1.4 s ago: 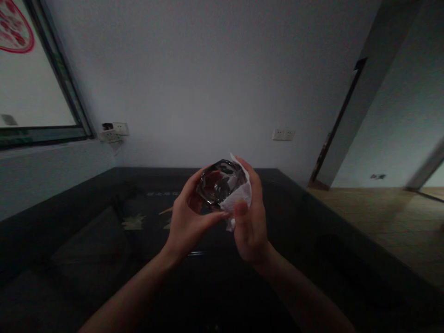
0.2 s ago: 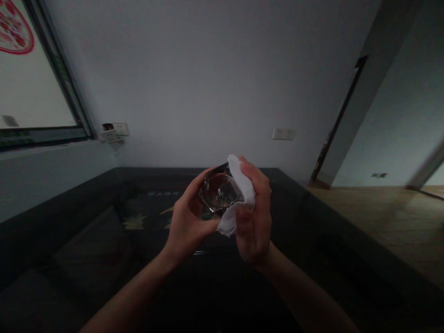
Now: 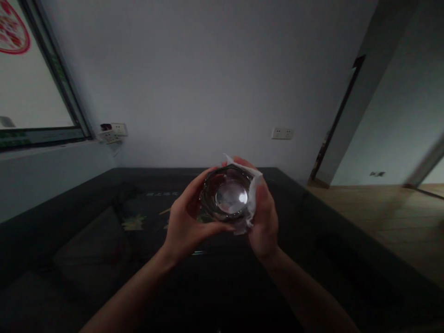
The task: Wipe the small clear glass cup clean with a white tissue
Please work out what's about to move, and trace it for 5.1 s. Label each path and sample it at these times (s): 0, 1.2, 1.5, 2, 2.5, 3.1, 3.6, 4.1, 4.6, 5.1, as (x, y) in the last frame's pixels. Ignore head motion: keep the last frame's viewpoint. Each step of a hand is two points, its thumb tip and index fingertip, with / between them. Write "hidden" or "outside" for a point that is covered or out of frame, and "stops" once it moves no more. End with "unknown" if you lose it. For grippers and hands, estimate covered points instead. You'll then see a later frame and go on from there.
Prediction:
small clear faceted glass cup: (227, 193) (228, 194) (215, 192) (219, 195) (221, 192) (219, 192) (218, 193) (224, 191) (226, 193) (227, 194)
white tissue: (252, 192) (253, 187) (233, 192) (236, 194) (241, 196) (238, 196) (237, 197) (245, 195) (250, 187) (253, 187)
left hand: (239, 227)/(216, 169) (240, 229)/(220, 172) (233, 216)/(220, 172) (234, 217)/(225, 177) (239, 222)/(221, 172) (237, 219)/(222, 171) (239, 222)/(222, 172) (239, 223)/(220, 171) (240, 227)/(219, 171) (242, 231)/(220, 172)
right hand: (255, 192)/(239, 163) (259, 185)/(236, 163) (232, 219)/(229, 178) (237, 219)/(234, 179) (243, 203)/(237, 169) (238, 214)/(231, 178) (242, 213)/(231, 176) (247, 202)/(239, 166) (253, 191)/(236, 163) (260, 187)/(237, 165)

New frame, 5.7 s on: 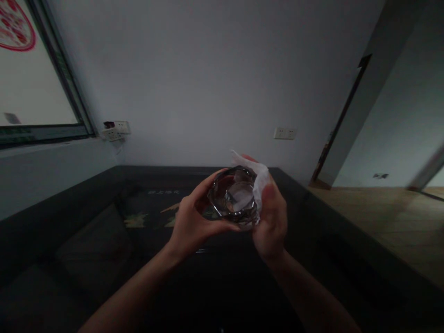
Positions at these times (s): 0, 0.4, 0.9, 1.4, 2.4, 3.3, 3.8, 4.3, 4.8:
small clear faceted glass cup: (232, 194) (230, 190) (226, 188) (221, 185) (225, 188) (231, 191) (227, 187) (225, 187) (223, 187)
white tissue: (259, 184) (256, 190) (247, 195) (238, 195) (246, 195) (257, 183) (243, 193) stops
left hand: (245, 231)/(226, 172) (242, 222)/(222, 168) (237, 218)/(218, 167) (234, 210)/(217, 167) (243, 220)/(222, 168) (241, 225)/(220, 167) (236, 215)/(217, 166) stops
right hand: (265, 189)/(245, 162) (259, 199)/(248, 162) (243, 207)/(245, 165) (234, 207)/(237, 167) (246, 208)/(243, 165) (264, 190)/(243, 159) (244, 200)/(243, 164) (247, 201)/(242, 163) (242, 210)/(240, 168)

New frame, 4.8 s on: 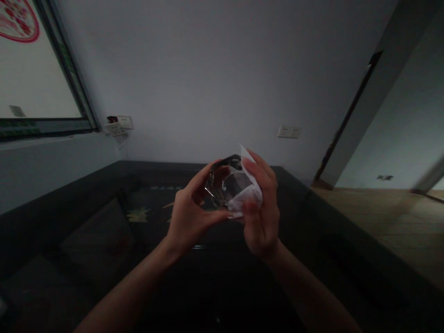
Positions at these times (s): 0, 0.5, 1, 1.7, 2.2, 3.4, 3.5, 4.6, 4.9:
small clear faceted glass cup: (226, 182) (225, 184) (224, 185) (228, 185) (225, 184) (233, 180) (231, 179) (225, 175) (219, 176)
white tissue: (249, 191) (247, 194) (244, 192) (252, 190) (249, 192) (244, 202) (239, 206) (243, 184) (245, 181)
left hand: (240, 211)/(222, 161) (243, 216)/(225, 164) (241, 217)/(224, 164) (243, 218)/(225, 164) (243, 216)/(224, 164) (234, 205)/(208, 167) (229, 202)/(205, 168) (237, 204)/(207, 154) (236, 204)/(209, 155)
right hand: (246, 205)/(245, 162) (248, 205)/(240, 167) (246, 208)/(241, 166) (253, 202)/(241, 165) (252, 204)/(240, 167) (263, 181)/(244, 162) (260, 182)/(244, 162) (244, 184)/(248, 156) (245, 185)/(246, 154)

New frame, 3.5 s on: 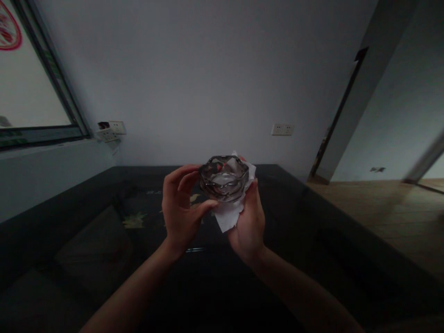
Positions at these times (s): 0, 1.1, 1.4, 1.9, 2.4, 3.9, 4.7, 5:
small clear faceted glass cup: (224, 179) (218, 176) (212, 177) (212, 183) (214, 181) (219, 183) (220, 185) (223, 184)
white tissue: (233, 205) (237, 183) (237, 181) (240, 177) (234, 182) (239, 183) (238, 183) (242, 181)
left hand: (223, 202)/(197, 170) (232, 204)/(199, 155) (229, 204)/(200, 156) (226, 211)/(201, 159) (219, 196)/(217, 163) (229, 208)/(220, 171) (235, 217)/(217, 168) (232, 212)/(217, 167)
right hand: (253, 180)/(237, 162) (237, 183)/(241, 156) (238, 184)/(238, 154) (240, 193)/(238, 157) (231, 200)/(239, 158) (240, 192)/(241, 158) (245, 192)/(239, 158) (251, 186)/(241, 157)

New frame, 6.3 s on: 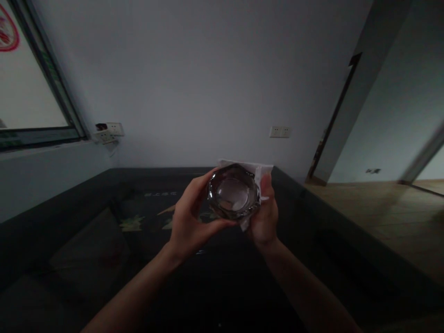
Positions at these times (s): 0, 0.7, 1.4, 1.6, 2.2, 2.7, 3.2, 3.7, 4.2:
small clear faceted glass cup: (233, 191) (226, 186) (225, 184) (220, 181) (222, 183) (221, 181) (225, 184) (233, 190) (233, 189)
white tissue: (260, 183) (252, 180) (250, 183) (237, 191) (242, 188) (238, 194) (248, 189) (258, 181) (256, 177)
left hand: (236, 223)/(215, 172) (234, 214)/(214, 172) (235, 211)/(215, 172) (228, 203)/(214, 172) (232, 208)/(212, 170) (233, 207)/(215, 172) (235, 214)/(215, 172) (240, 221)/(218, 173) (241, 217)/(219, 172)
right hand: (261, 179)/(233, 164) (256, 184)/(235, 163) (245, 193)/(240, 161) (232, 205)/(242, 160) (250, 193)/(240, 159) (238, 207)/(247, 161) (248, 199)/(242, 160) (260, 184)/(241, 162) (258, 177)/(240, 164)

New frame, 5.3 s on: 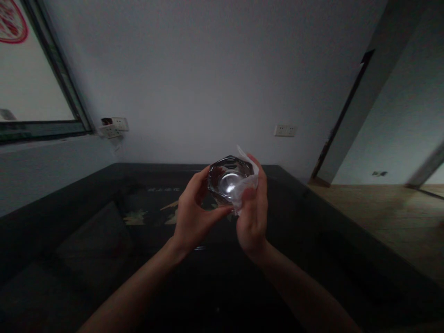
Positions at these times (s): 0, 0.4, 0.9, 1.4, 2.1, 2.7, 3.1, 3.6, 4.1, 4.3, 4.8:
small clear faceted glass cup: (230, 180) (231, 181) (228, 181) (228, 182) (222, 177) (229, 180) (230, 184) (221, 174) (214, 171) (222, 176) (226, 181)
white tissue: (248, 183) (249, 185) (246, 181) (247, 179) (241, 184) (250, 182) (254, 177) (245, 186) (240, 184) (246, 186) (250, 183)
left hand: (237, 206)/(217, 168) (235, 207)/(216, 167) (234, 207)/(215, 167) (233, 208)/(216, 166) (228, 205)/(210, 166) (235, 208)/(215, 167) (238, 211)/(216, 168) (230, 201)/(207, 162) (228, 197)/(203, 160) (233, 203)/(208, 163) (231, 206)/(209, 165)
right hand: (247, 190)/(249, 159) (250, 194)/(251, 161) (247, 191)/(247, 157) (251, 186)/(246, 154) (237, 198)/(249, 157) (249, 191)/(249, 159) (257, 184)/(248, 159) (253, 204)/(245, 160) (272, 168)/(233, 155) (249, 170)/(240, 160) (251, 190)/(244, 161)

